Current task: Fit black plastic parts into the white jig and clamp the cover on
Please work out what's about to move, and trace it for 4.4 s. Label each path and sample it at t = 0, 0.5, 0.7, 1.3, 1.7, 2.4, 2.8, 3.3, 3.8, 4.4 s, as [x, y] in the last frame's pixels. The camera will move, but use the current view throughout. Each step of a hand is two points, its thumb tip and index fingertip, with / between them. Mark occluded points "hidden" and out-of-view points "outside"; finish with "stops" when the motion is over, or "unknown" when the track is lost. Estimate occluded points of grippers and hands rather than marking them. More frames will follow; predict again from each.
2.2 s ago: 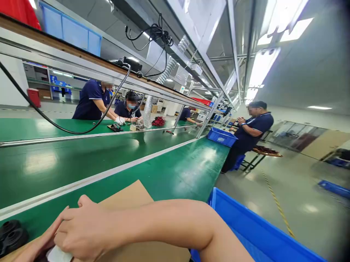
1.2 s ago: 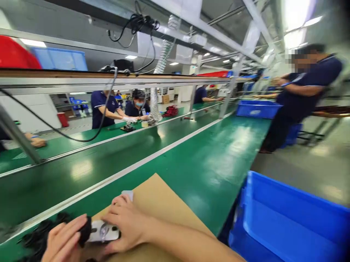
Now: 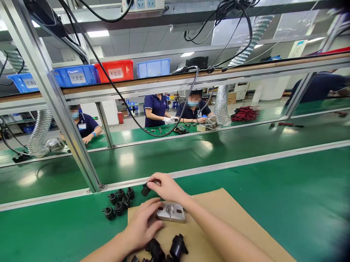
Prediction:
small square silver-white cover: hidden hidden hidden hidden hidden [186, 204] [176, 206] [172, 212] [171, 213] [173, 215]
slotted silver-white jig base: [171, 212] [170, 213] [171, 215] [168, 216] [169, 216] [169, 215] [168, 219] stops
black cylindrical plastic part: [146, 189] [173, 200] [172, 206] [169, 204] [169, 205] [168, 211] [169, 215] hidden hidden hidden
left hand: [161, 225]/[164, 204] [159, 218]/[159, 198] [159, 218]/[159, 198] [159, 212]/[156, 195] [159, 213]/[156, 196] [159, 224]/[158, 201] [163, 234]/[158, 202] [164, 239]/[159, 203] [162, 230]/[158, 197] [161, 229]/[158, 199]
right hand: [149, 184]/[147, 186] [173, 192]/[174, 197] [173, 199]/[175, 202] [174, 211]/[167, 198] [174, 211]/[167, 197] [194, 216]/[176, 195] [181, 221]/[167, 195] [180, 227]/[163, 210] [174, 234]/[161, 207] [173, 235]/[158, 207]

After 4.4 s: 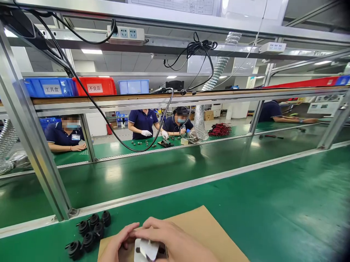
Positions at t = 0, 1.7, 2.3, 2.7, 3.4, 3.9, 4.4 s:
small square silver-white cover: [149, 248] [145, 239] [143, 255] [140, 241] outside [138, 242] [135, 256]
slotted silver-white jig base: [147, 254] [138, 245] [141, 259] [136, 246] outside [137, 247] outside
left hand: outside/[137, 225] [137, 257]/[130, 213] outside/[136, 216] [133, 261]/[129, 211] outside/[138, 219] [135, 259]/[132, 213] outside/[134, 215]
right hand: outside/[132, 238] outside/[137, 228] outside/[128, 250] outside/[138, 232] outside [141, 261]/[137, 240] [137, 253]/[136, 253]

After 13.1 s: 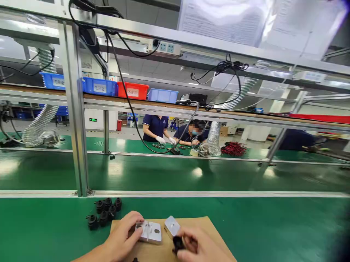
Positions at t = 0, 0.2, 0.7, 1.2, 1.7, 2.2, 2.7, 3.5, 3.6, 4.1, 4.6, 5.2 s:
small square silver-white cover: [172, 226] [172, 226] [172, 226] [172, 226] [172, 226] [172, 226] [167, 223] [158, 218] [154, 222] [149, 226] [148, 227] [149, 230]
black cylindrical plastic part: [178, 244] [158, 251] stops
black cylindrical plastic part: [118, 204] [118, 204] [118, 204] [157, 208] [154, 218] [153, 222] [151, 221] [150, 228] [149, 231] hidden hidden hidden
left hand: [141, 228]/[145, 224] [141, 237]/[146, 226] [138, 245]/[146, 226] [139, 242]/[145, 219] [142, 235]/[146, 213] [144, 233]/[145, 212] [144, 227]/[144, 209] [142, 238]/[146, 214] [142, 238]/[146, 214] [142, 237]/[145, 211] [143, 235]/[143, 206] [144, 238]/[143, 204]

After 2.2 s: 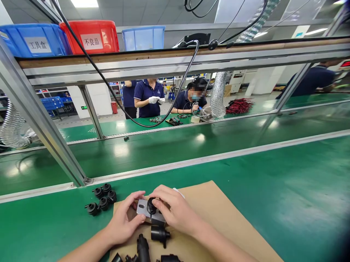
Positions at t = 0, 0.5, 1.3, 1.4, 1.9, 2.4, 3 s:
small square silver-white cover: [178, 193] [172, 193] [160, 194] [156, 199] [152, 203] [152, 204] [153, 207]
left hand: [145, 215]/[145, 194] [144, 210]/[143, 191] [145, 218]/[147, 195] [144, 218]/[146, 195] [145, 218]/[145, 193] [145, 216]/[142, 188] [147, 219]/[142, 187]
right hand: [155, 199]/[149, 201] [154, 208]/[147, 196] [161, 202]/[155, 190] [157, 209]/[150, 196] [156, 218]/[145, 198] [154, 227]/[141, 192] [154, 230]/[140, 195]

